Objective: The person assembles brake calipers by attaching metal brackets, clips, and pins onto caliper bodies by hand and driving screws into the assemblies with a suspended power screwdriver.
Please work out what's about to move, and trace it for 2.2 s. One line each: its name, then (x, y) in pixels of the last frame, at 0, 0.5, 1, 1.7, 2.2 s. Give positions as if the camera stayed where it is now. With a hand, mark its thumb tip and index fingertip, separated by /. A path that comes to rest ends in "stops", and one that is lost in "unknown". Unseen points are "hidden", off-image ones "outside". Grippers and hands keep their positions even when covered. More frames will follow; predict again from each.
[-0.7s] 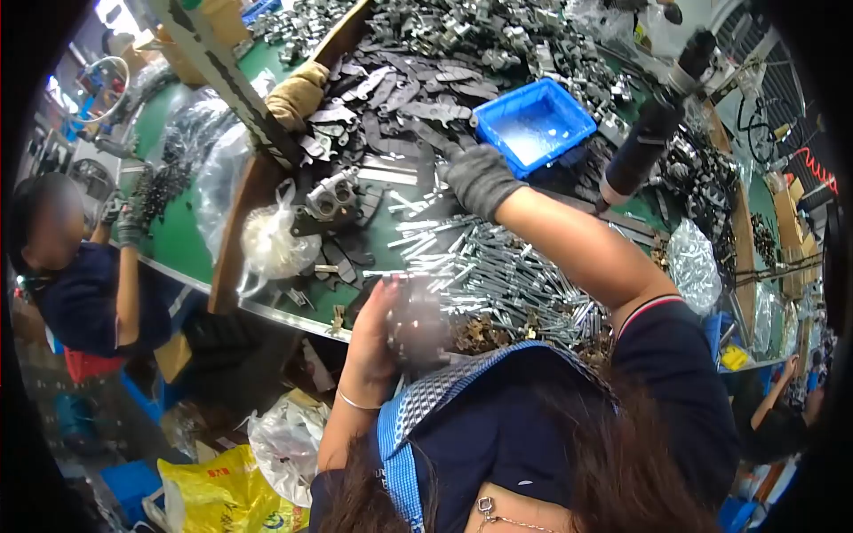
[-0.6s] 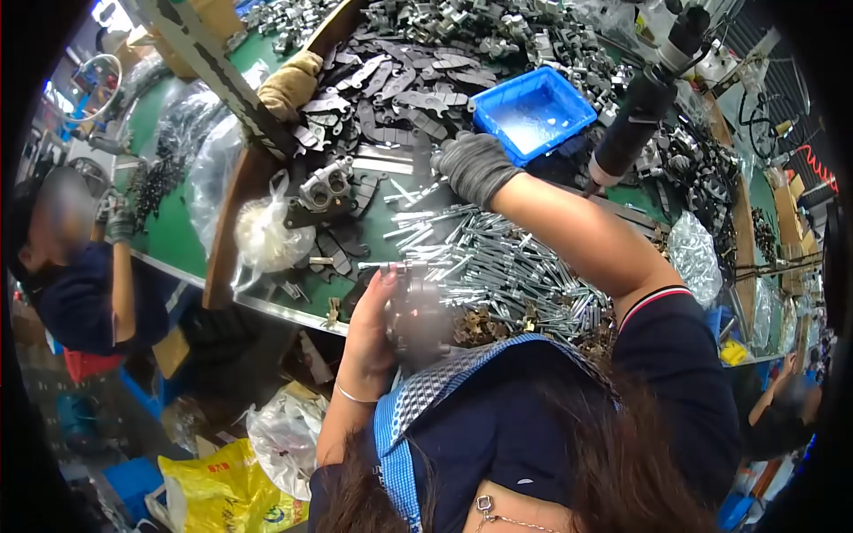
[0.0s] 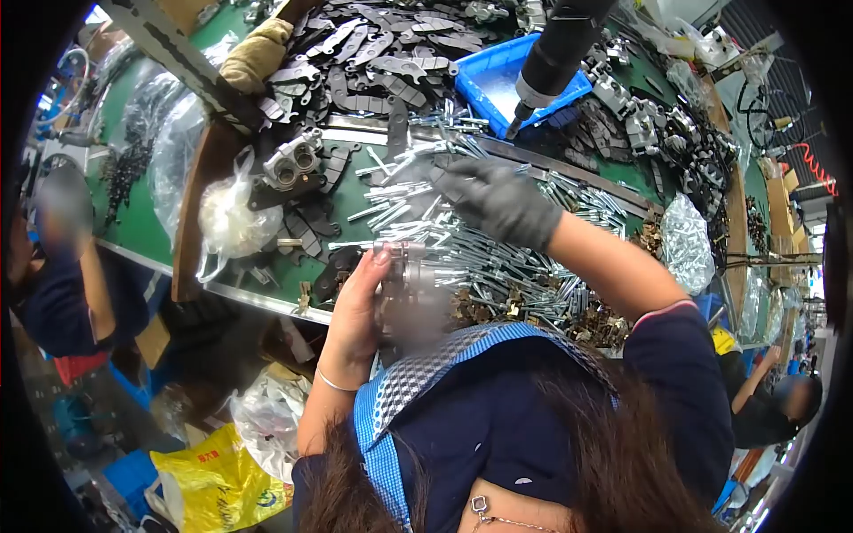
metal brake caliper body: (409, 288) (413, 294) (422, 314) (444, 316) (434, 301)
dark brake pad: (418, 171) (445, 193) (435, 295) (447, 299) hidden
left hand: (384, 257)/(407, 248) (386, 251)/(415, 249) (421, 249)/(450, 270) (439, 274)/(449, 268) (424, 295)/(432, 273)
right hand: (451, 209)/(437, 176) (462, 198)/(467, 175) (468, 277)/(454, 271) (465, 293)/(444, 280) (480, 295)/(468, 286)

